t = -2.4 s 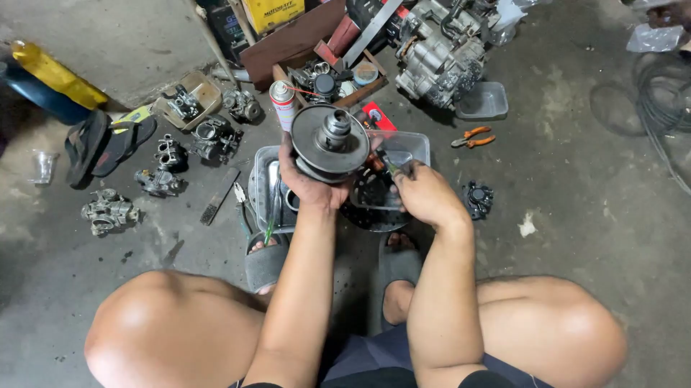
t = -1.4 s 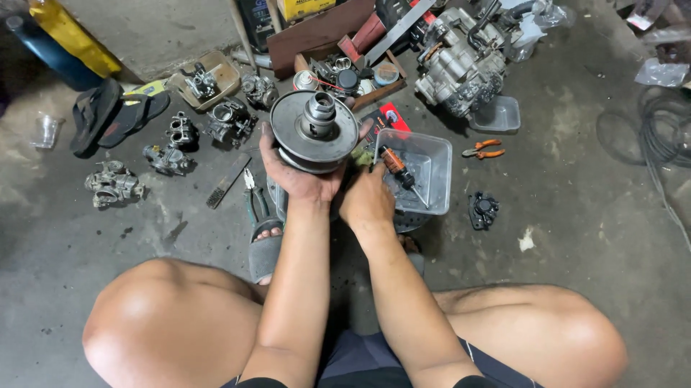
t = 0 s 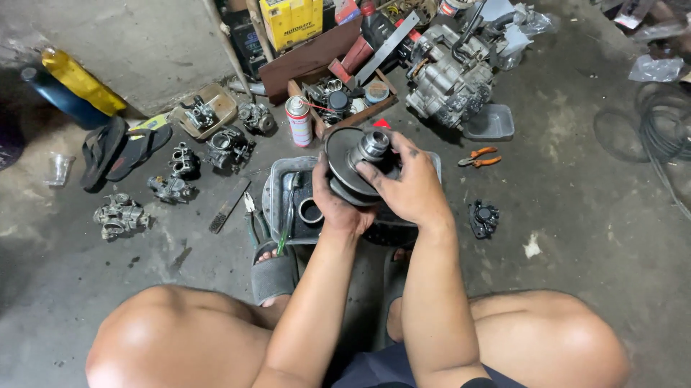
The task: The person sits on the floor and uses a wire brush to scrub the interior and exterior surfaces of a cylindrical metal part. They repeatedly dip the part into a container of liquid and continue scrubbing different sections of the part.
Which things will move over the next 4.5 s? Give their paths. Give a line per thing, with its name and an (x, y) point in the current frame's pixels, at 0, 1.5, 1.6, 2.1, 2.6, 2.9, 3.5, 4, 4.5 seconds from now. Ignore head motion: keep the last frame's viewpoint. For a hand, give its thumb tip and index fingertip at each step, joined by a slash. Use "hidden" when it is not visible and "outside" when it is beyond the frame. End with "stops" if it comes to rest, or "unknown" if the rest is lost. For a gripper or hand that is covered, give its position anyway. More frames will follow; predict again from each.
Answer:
steel pulley half with long shaft: (349, 186) (359, 178) (360, 176) (366, 179) (341, 173) (336, 174) (335, 173) (330, 173) (338, 175)
steel pulley half with slotted hub: (360, 158) (392, 162) (395, 160) (405, 163) (452, 150) (428, 153) (420, 157) (412, 160) (387, 162)
left hand: (319, 149)/(343, 140) (338, 143)/(344, 126) (345, 149)/(346, 126) (353, 148)/(349, 139) (297, 143)/(336, 122) (283, 144)/(324, 131) (283, 143)/(329, 131) (276, 148)/(325, 121) (320, 148)/(331, 129)
right hand: (356, 169)/(372, 135) (394, 171)/(407, 142) (399, 168)/(411, 141) (413, 174)/(415, 138) (440, 165)/(446, 133) (412, 168)/(416, 137) (417, 169)/(413, 138) (426, 166)/(417, 138) (390, 170)/(401, 138)

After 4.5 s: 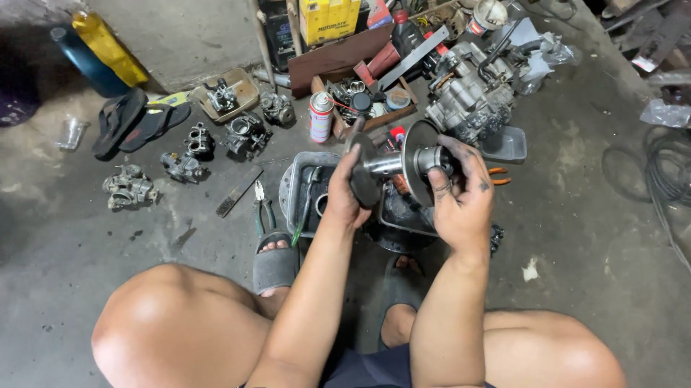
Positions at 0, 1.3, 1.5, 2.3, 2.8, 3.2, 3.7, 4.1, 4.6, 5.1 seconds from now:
steel pulley half with long shaft: (367, 169) (339, 189) (310, 189) (285, 185) (308, 184) (378, 180) (407, 178) (412, 188) (411, 181) (414, 186)
steel pulley half with slotted hub: (423, 162) (357, 149) (327, 145) (294, 138) (325, 143) (412, 159) (455, 172) (458, 189) (451, 187) (449, 187)
left hand: (356, 140)/(366, 124) (311, 147)/(340, 141) (275, 149)/(305, 137) (250, 147)/(279, 130) (276, 146)/(303, 136) (371, 149)/(389, 150) (421, 152)/(391, 148) (442, 168)/(406, 163) (436, 174)/(399, 170) (435, 170)/(405, 172)
right hand: (427, 170)/(439, 141) (388, 158)/(393, 131) (407, 145)/(397, 133) (329, 204)/(339, 174) (407, 141)/(397, 138) (392, 193)/(425, 134) (443, 173)/(458, 158) (452, 189)/(460, 190) (444, 190)/(452, 186) (440, 198)/(457, 187)

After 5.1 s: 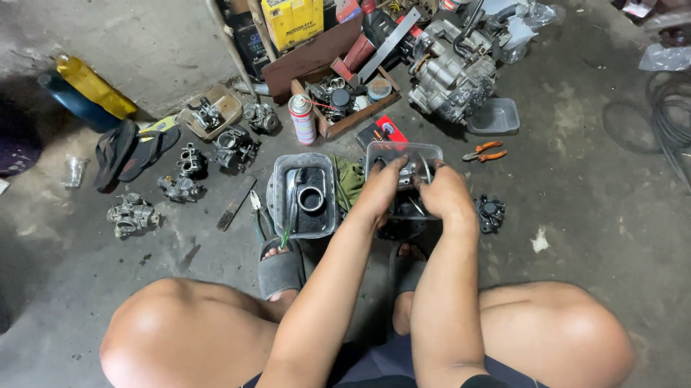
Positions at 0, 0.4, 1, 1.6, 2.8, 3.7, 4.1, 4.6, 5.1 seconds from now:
cylindrical metal collar: (311, 199) (311, 199) (311, 192) (311, 182) (297, 169) (301, 163) (301, 153) (294, 137) (301, 143)
green-handled toothbrush: (292, 212) (292, 212) (292, 212) (292, 212) hidden (320, 208) (330, 205) (334, 194) (332, 190)
left hand: (406, 156)/(382, 163) (387, 126)/(373, 136) (306, 170)/(300, 155) (306, 173)/(288, 166) (291, 159)/(288, 157) (293, 159)/(291, 155) (292, 146)/(289, 143) (278, 126)/(279, 134) (291, 134)/(288, 139)
right hand: (417, 184)/(435, 169) (416, 167)/(444, 153) (309, 190)/(309, 181) (309, 195)/(319, 171) (299, 234)/(311, 222) (320, 234)/(331, 215) (343, 232)/(340, 225) (353, 232)/(354, 224) (337, 227)/(334, 201)

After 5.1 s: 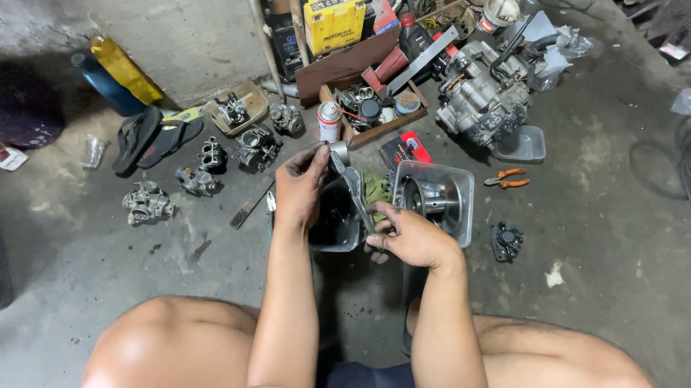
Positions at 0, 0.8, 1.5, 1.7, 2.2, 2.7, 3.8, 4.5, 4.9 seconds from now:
cylindrical metal collar: (337, 154) (346, 156) (358, 163) (356, 162) (362, 166) (365, 167) (364, 164) (358, 165) (355, 164)
green-handled toothbrush: (360, 204) (373, 211) (376, 207) (382, 211) (375, 209) (379, 209) (387, 193) (396, 189) (398, 197)
left hand: (330, 146)/(324, 148) (341, 160)/(330, 144) (357, 178)/(339, 149) (356, 175)/(339, 148) (358, 179)/(343, 151) (360, 174)/(346, 147) (357, 165)/(347, 149) (350, 164)/(345, 148) (341, 156)/(345, 144)
right hand: (365, 244)/(363, 216) (384, 231)/(376, 232) (378, 231)/(379, 240) (384, 230)/(385, 247) (381, 228)/(373, 219) (374, 226)/(375, 203) (390, 203)/(387, 219) (402, 198)/(398, 218) (408, 210)/(401, 212)

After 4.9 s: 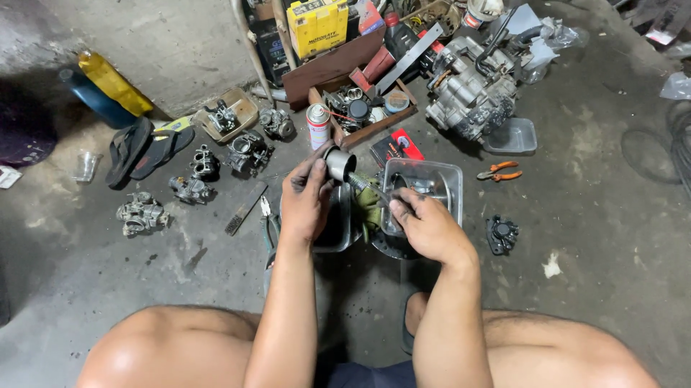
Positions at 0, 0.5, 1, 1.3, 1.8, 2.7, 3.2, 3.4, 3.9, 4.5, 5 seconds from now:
cylindrical metal collar: (340, 165) (350, 170) (359, 176) (350, 170) (345, 164) (356, 172) (356, 173) (351, 178) (344, 180) (334, 158) (325, 149)
green-handled toothbrush: (385, 195) (391, 191) (384, 202) (393, 191) (397, 188) (395, 193) (396, 189) (397, 187) (388, 194) (353, 157) (350, 161)
left hand: (325, 158)/(329, 145) (340, 165)/(342, 156) (345, 173)/(351, 156) (335, 169)/(341, 152) (329, 165)/(335, 146) (342, 175)/(347, 152) (351, 180)/(351, 153) (364, 192)/(353, 159) (365, 198)/(343, 155) (351, 172)/(325, 142) (313, 153)/(307, 130)
right hand: (396, 207)/(389, 210) (397, 196)/(395, 188) (386, 207)/(385, 230) (396, 200)/(400, 190) (399, 197)/(401, 185) (402, 199)/(396, 200) (406, 195)/(400, 195) (407, 193)/(402, 193) (399, 197)/(395, 194) (363, 170)/(357, 169) (361, 170)/(358, 181)

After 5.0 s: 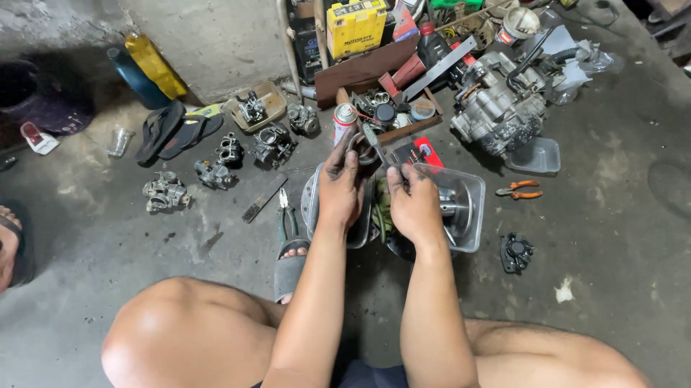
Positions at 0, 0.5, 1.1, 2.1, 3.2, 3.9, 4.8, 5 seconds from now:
green-handled toothbrush: (385, 162) (376, 177) (379, 173) (393, 176) (392, 184) (390, 185) (406, 179) (400, 184)
left hand: (351, 151)/(347, 129) (347, 158)/(342, 140) (337, 155)/(344, 138) (349, 156)/(337, 129) (342, 153)/(343, 134) stops
right hand: (396, 171)/(391, 182) (381, 179)/(376, 198) (383, 178)/(384, 182) (402, 183)/(395, 198) (399, 187)/(394, 200) (395, 185)/(392, 199) (410, 182)/(407, 186) (405, 184)/(399, 194)

